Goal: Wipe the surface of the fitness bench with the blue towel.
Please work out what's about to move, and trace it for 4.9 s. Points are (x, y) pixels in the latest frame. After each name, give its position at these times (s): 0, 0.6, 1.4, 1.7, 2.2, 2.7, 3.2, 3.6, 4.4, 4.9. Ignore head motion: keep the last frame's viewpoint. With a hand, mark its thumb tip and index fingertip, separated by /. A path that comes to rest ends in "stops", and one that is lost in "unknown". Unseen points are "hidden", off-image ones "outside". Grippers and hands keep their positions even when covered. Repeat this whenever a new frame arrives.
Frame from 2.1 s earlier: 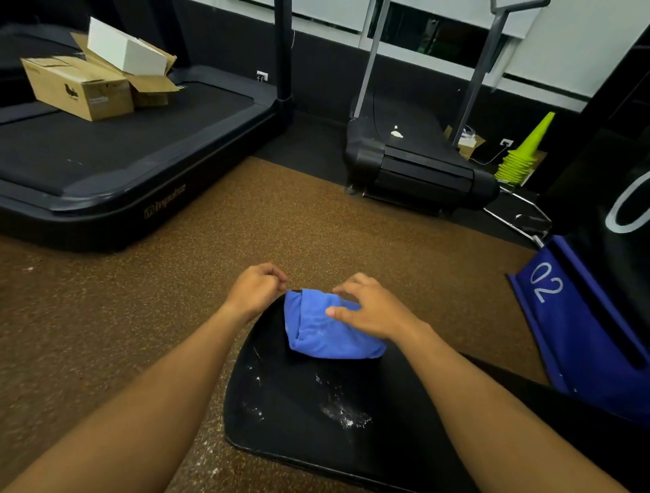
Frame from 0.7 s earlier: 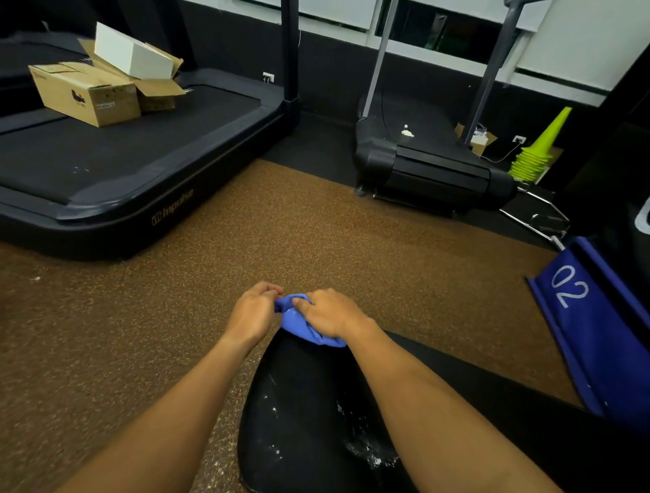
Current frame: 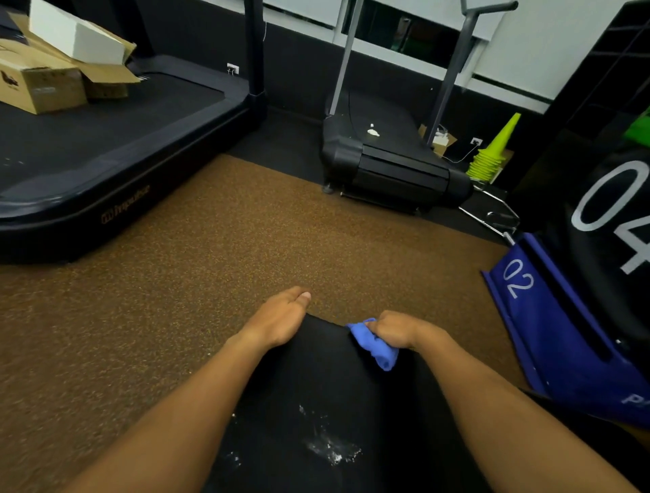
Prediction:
blue towel: (375, 345) (321, 336) (339, 340) (318, 331) (294, 324) (271, 317) (268, 292) (265, 287) (292, 253) (305, 262)
left hand: (306, 292)/(306, 287) (293, 286)/(302, 280) (293, 288)/(302, 287) (263, 288)/(274, 286) (239, 288)/(254, 289) (226, 308)/(241, 295) (265, 276)/(268, 279) (267, 256)/(267, 250) (254, 255)/(245, 239) (250, 236)/(221, 233)
right hand: (371, 325)/(377, 342) (310, 303)/(318, 324) (320, 306)/(325, 326) (305, 299)/(307, 318) (278, 290)/(286, 310) (264, 284)/(256, 299) (261, 247)/(244, 267) (286, 262)/(267, 242) (330, 225)/(341, 224) (357, 232)/(382, 232)

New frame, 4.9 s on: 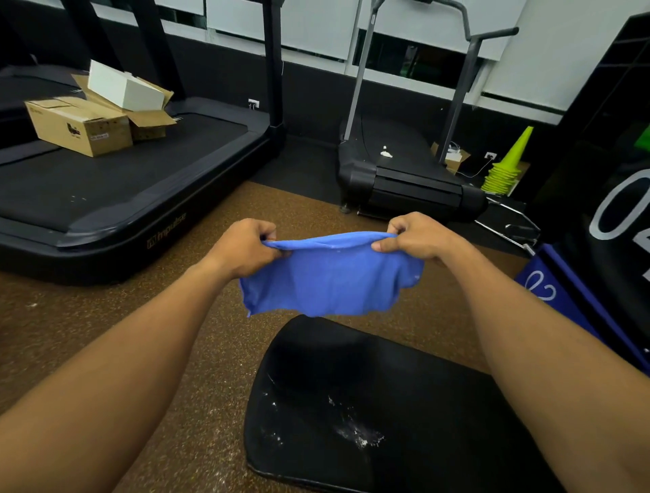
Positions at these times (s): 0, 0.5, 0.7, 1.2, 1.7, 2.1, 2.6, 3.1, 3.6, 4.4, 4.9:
blue towel: (331, 273) (331, 290) (335, 290) (339, 283) (333, 295) (337, 400) (300, 422) (293, 413) (301, 411) (300, 394) (304, 352)
left hand: (285, 252)/(263, 251) (313, 255)/(315, 254) (321, 255)/(325, 238) (313, 274)/(313, 263) (289, 278)/(296, 269) (280, 341)/(295, 330) (346, 436)/(314, 388) (337, 402)/(315, 363) (330, 401)/(281, 366) (278, 362)/(259, 369) (309, 307)/(275, 299)
right hand: (374, 247)/(395, 246) (344, 245)/(358, 249) (320, 239)/(332, 239) (346, 249)/(331, 251) (382, 263)/(359, 263) (407, 333)/(381, 330) (339, 360)/(342, 350) (308, 351)/(305, 345) (327, 334)/(325, 340) (345, 319)/(343, 320) (351, 305)/(349, 309)

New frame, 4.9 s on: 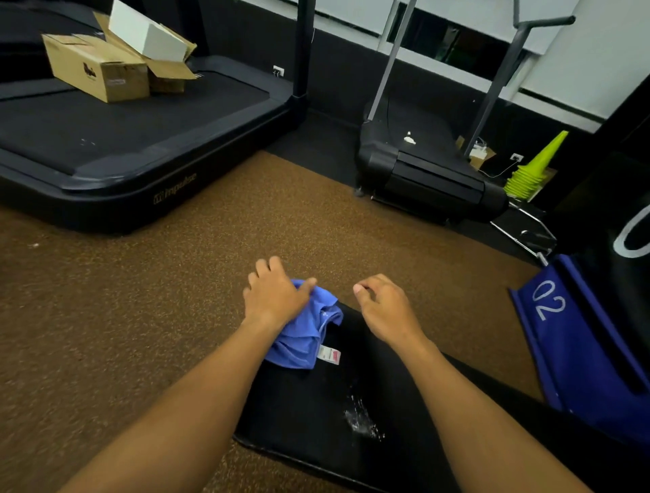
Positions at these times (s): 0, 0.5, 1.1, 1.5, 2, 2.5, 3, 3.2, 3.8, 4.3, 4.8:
blue towel: (302, 326) (298, 326) (311, 314) (276, 331) (248, 423) (258, 436) (260, 408) (254, 392) (258, 387) (304, 432) (273, 422)
left hand: (313, 281)/(279, 268) (334, 321)/(300, 283) (316, 297)/(334, 298) (275, 318)/(292, 321) (243, 405)/(256, 397) (258, 397)/(256, 379) (256, 364)/(262, 350) (261, 351)/(265, 349) (284, 394)/(262, 358) (332, 469)/(322, 408) (294, 452)/(281, 391)
right hand: (357, 285)/(354, 288) (351, 278)/(348, 282) (380, 278)/(376, 282) (344, 295)/(347, 306) (335, 306)/(339, 320) (334, 313)/(344, 309) (334, 314)/(345, 308) (336, 320)/(347, 310) (345, 327)/(354, 317) stops

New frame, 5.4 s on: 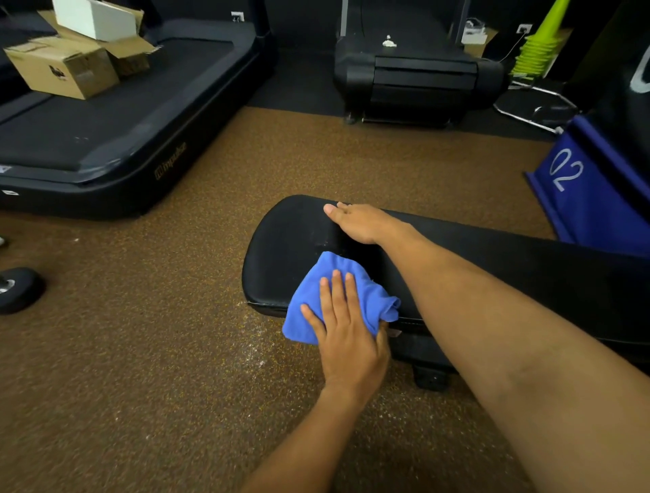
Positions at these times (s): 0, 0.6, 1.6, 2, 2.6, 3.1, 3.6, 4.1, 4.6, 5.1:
blue towel: (339, 298) (331, 315) (337, 294) (343, 272) (346, 266) (379, 233) (330, 243) (415, 235) (303, 219) (418, 225)
left hand: (381, 315)/(346, 277) (287, 256)/(303, 251) (284, 226)/(289, 212) (280, 224)/(288, 213) (277, 229)/(286, 216) (278, 229)/(284, 213) (270, 227)/(273, 208) (272, 224)/(273, 205) (265, 230)/(265, 208) (338, 214)/(338, 197)
right hand: (324, 206)/(339, 205) (302, 270)/(319, 279) (293, 289)/(310, 244) (315, 246)/(309, 221) (319, 273)/(315, 242) (354, 215)/(363, 202) (307, 250)/(302, 226) (388, 216)/(393, 208) (282, 229)/(276, 206) (418, 231)/(414, 209)

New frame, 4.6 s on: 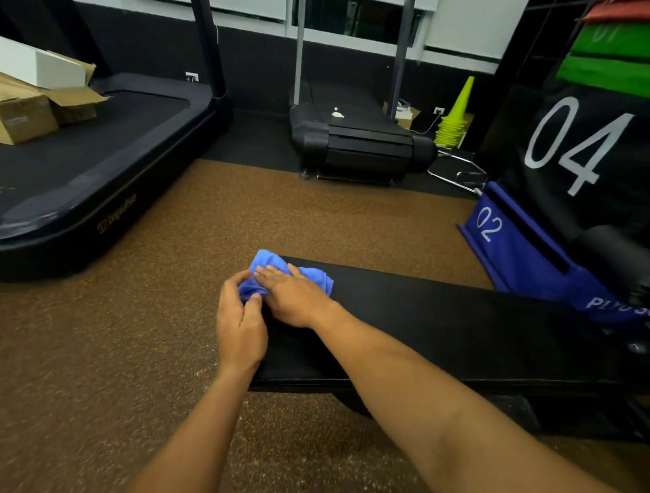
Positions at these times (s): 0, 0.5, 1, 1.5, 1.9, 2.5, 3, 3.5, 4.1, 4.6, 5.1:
blue towel: (285, 282) (394, 283) (547, 311) (467, 296) (537, 310) (548, 348) (594, 349) (580, 339) (470, 314) (352, 308) (269, 341)
left hand: (256, 299)/(253, 275) (327, 278)/(324, 261) (478, 306)/(469, 286) (490, 301)/(474, 283) (513, 313)/(494, 298) (504, 336)/(494, 308) (507, 339)/(495, 307) (510, 326)/(493, 299) (410, 293)/(399, 275) (317, 281)/(311, 266) (256, 272)/(262, 261)
right hand: (265, 294)/(257, 269) (394, 289)/(388, 268) (545, 314)/(544, 299) (452, 301)/(450, 284) (523, 318)/(518, 297) (519, 350)/(521, 324) (578, 337)/(575, 319) (553, 324)/(563, 314) (441, 304)/(448, 291) (313, 309)/(322, 286) (240, 347)/(234, 342)

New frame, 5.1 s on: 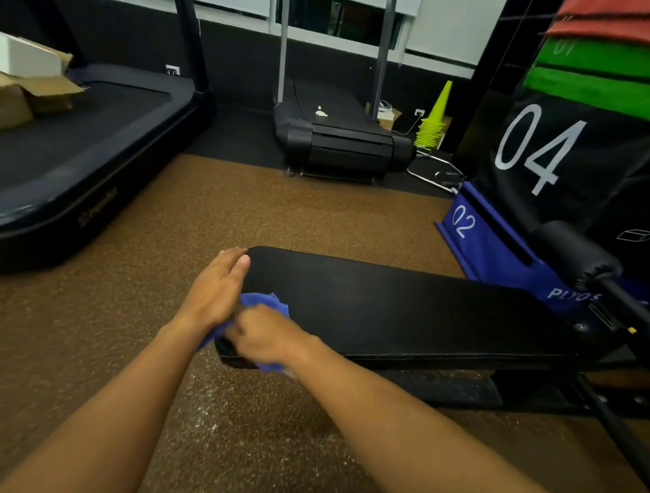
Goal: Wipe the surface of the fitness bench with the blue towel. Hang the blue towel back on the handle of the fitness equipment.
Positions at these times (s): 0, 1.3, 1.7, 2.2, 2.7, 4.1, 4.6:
blue towel: (254, 321) (257, 282) (266, 275) (318, 266) (474, 286) (524, 302) (513, 291)
left hand: (242, 257)/(247, 248) (216, 247)/(226, 252) (240, 244)/(240, 242) (314, 244)/(318, 241) (424, 258)/(413, 253) (513, 273)/(504, 284) (496, 258)/(490, 267)
right hand: (227, 326)/(221, 323) (224, 285)/(222, 264) (236, 283)/(233, 254) (320, 272)/(307, 247) (488, 300)/(474, 273) (542, 273)/(525, 272) (539, 296)/(532, 295)

